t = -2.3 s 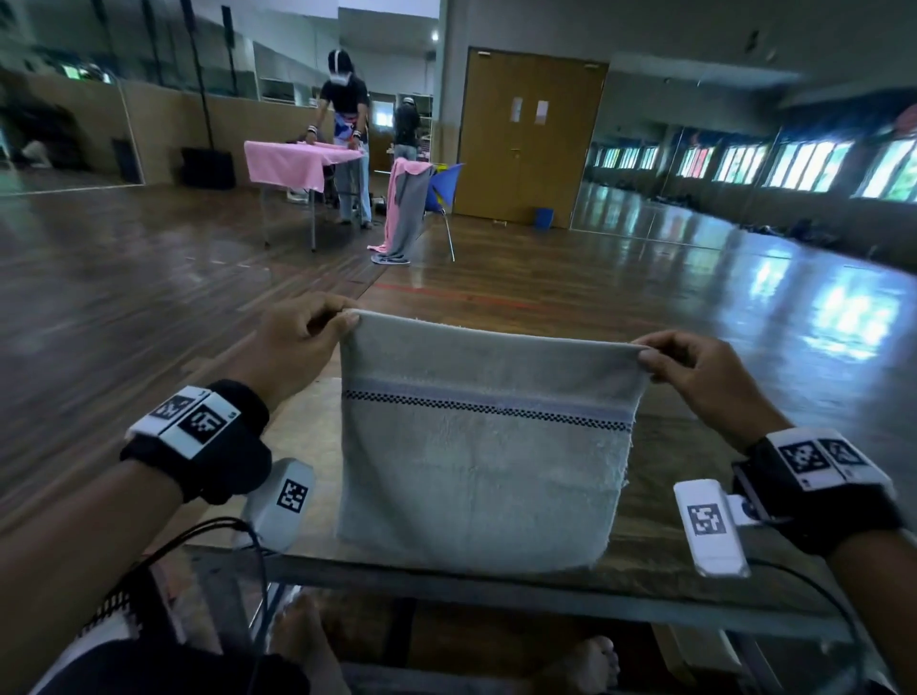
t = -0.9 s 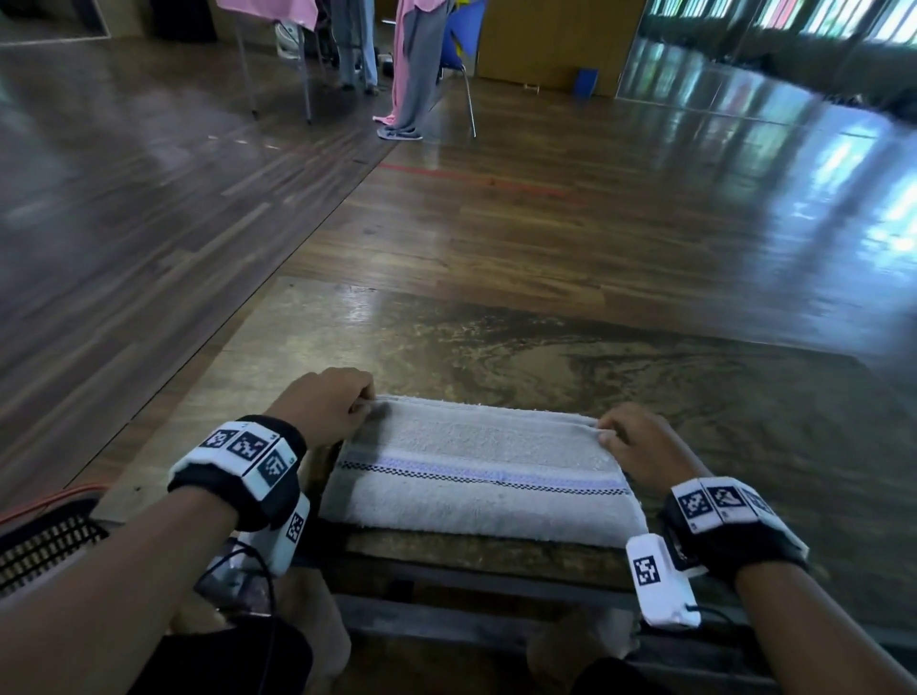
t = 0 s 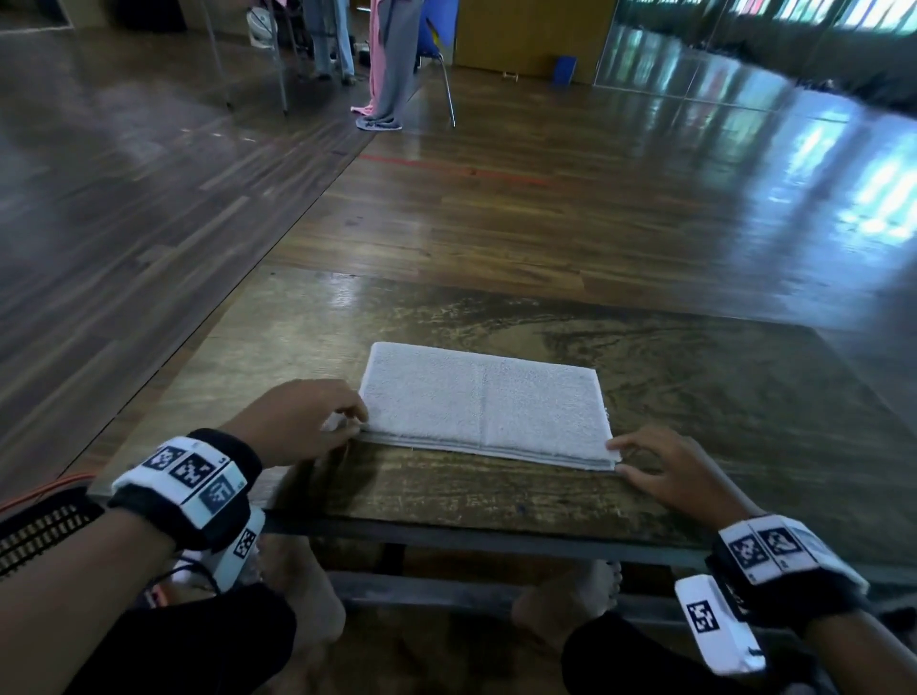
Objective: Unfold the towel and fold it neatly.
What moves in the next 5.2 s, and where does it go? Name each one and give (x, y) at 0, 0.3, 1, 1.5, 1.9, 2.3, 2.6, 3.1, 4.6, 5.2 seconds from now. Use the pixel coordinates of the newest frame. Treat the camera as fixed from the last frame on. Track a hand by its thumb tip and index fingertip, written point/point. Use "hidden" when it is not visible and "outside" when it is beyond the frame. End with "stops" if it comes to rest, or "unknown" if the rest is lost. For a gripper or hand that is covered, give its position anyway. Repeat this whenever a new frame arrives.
white towel with checkered stripe: (484, 406) (482, 406) (480, 437) (483, 459) (485, 465) (444, 462) (478, 472) (450, 453) (468, 450) (471, 458)
left hand: (356, 426)/(364, 422) (352, 419)/(360, 421) (372, 450)/(340, 459) (471, 464)/(476, 412) (422, 511)/(432, 430) (327, 481)/(302, 485) (347, 487)/(326, 502) (325, 455)/(308, 458) (515, 546)/(527, 518) (446, 440)/(465, 417)
right hand: (618, 471)/(609, 448) (616, 459)/(606, 444) (597, 474)/(603, 487) (498, 457)/(496, 417) (536, 518)/(561, 433) (493, 405)/(524, 392) (373, 396)/(382, 382) (369, 355)/(370, 352) (545, 422)/(535, 417) (484, 519)/(492, 490)

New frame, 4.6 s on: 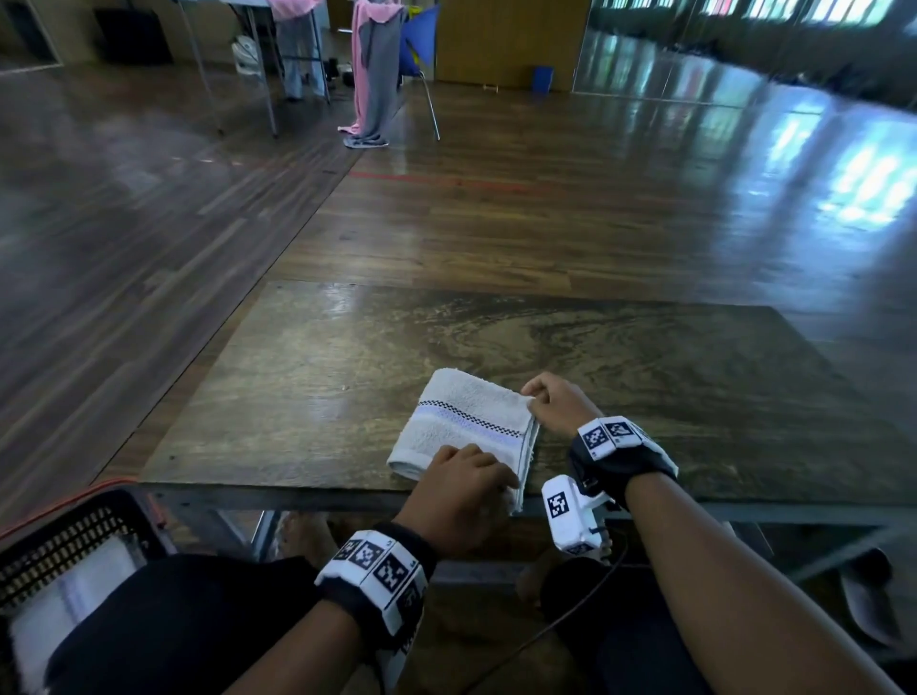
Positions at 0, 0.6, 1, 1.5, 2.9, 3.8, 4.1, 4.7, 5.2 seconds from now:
white towel with checkered stripe: (466, 427) (469, 433) (488, 452) (477, 461) (487, 452) (474, 439) (474, 439) (475, 432) (497, 433)
left hand: (509, 501)/(519, 478) (446, 419)/(462, 399) (463, 431)/(433, 443) (431, 407)/(437, 408) (457, 405)/(463, 404) (418, 410)/(405, 393) (399, 430)/(386, 457) (439, 419)/(424, 435) (442, 416)/(442, 403)
right hand: (533, 400)/(524, 397) (481, 480)/(488, 459) (505, 417)/(499, 384) (520, 413)/(518, 402) (517, 407)/(517, 402) (552, 423)/(568, 402) (549, 423)/(557, 456) (516, 424)/(523, 441) (566, 439)/(550, 425)

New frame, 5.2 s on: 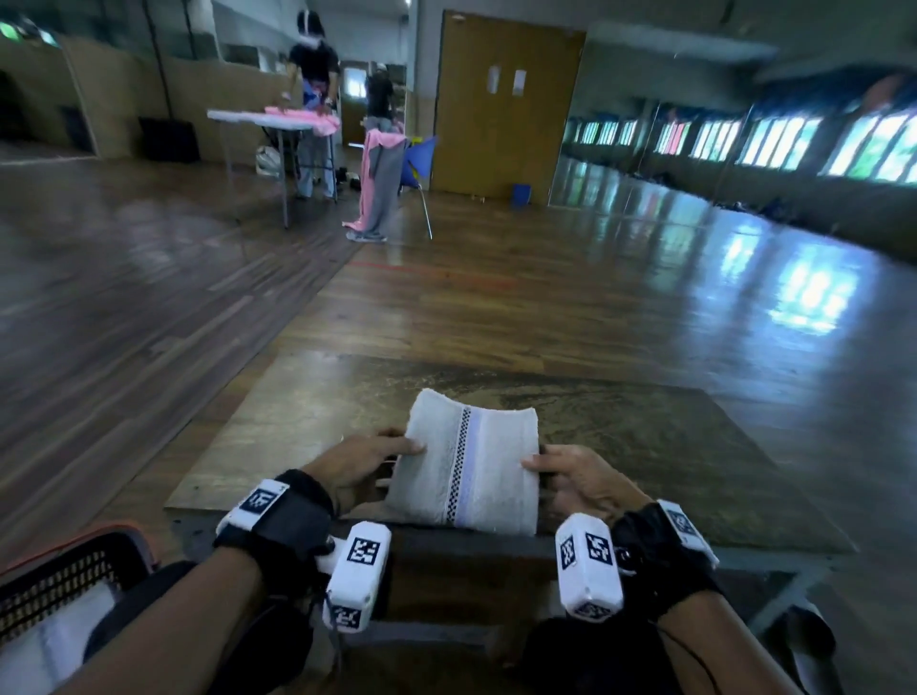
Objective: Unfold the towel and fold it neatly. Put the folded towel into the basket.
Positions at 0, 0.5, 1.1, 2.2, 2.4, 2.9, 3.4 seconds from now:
white towel with checkered stripe: (467, 464) (437, 274) outside (61, 648) (55, 641) (59, 641) (66, 646)
left hand: (427, 449)/(427, 441) (360, 225)/(372, 231) outside outside outside outside (41, 656)/(14, 640)
right hand: (516, 468)/(507, 462) (529, 248)/(505, 246) (112, 284)/(96, 275) (109, 609)/(108, 604) (106, 598)/(102, 593) (102, 602)/(110, 575) (84, 632)/(97, 593)

